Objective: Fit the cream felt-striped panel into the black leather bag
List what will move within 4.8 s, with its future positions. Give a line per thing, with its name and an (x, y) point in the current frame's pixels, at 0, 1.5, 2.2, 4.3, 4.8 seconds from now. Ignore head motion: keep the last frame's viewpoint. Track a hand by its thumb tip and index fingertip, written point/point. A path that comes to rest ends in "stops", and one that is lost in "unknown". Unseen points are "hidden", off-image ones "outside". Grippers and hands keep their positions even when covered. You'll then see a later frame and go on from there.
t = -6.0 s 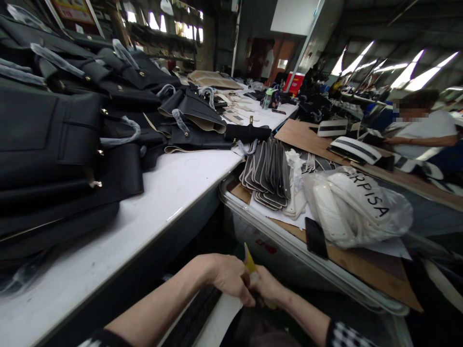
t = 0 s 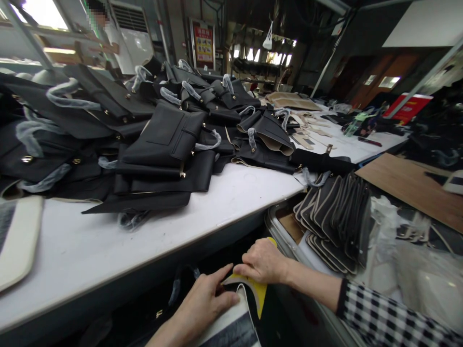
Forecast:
cream panel with dark stripe: (233, 330) (234, 329) outside outside outside
yellow forked plastic tool: (256, 282) (254, 291) (254, 314) (130, 341) outside
left hand: (235, 297)/(235, 266) (237, 290)/(239, 296) (239, 298)/(232, 315) outside unknown
right hand: (236, 267)/(251, 270) (233, 269)/(248, 274) (236, 284)/(243, 290) (103, 324)/(133, 319) outside/(89, 345)

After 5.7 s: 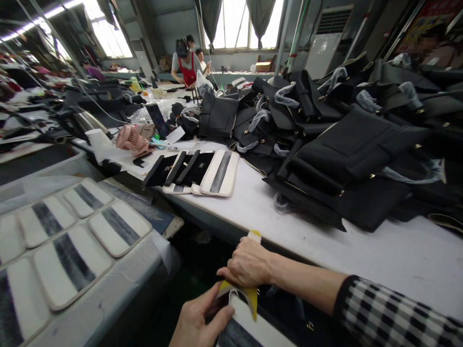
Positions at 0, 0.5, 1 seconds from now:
yellow forked plastic tool: (246, 287) (249, 291) (253, 296)
left hand: (233, 310)/(230, 284) (231, 306)/(232, 295) (229, 306)/(233, 289)
right hand: (219, 271)/(239, 272) (222, 273)/(241, 276) (225, 276)/(245, 280)

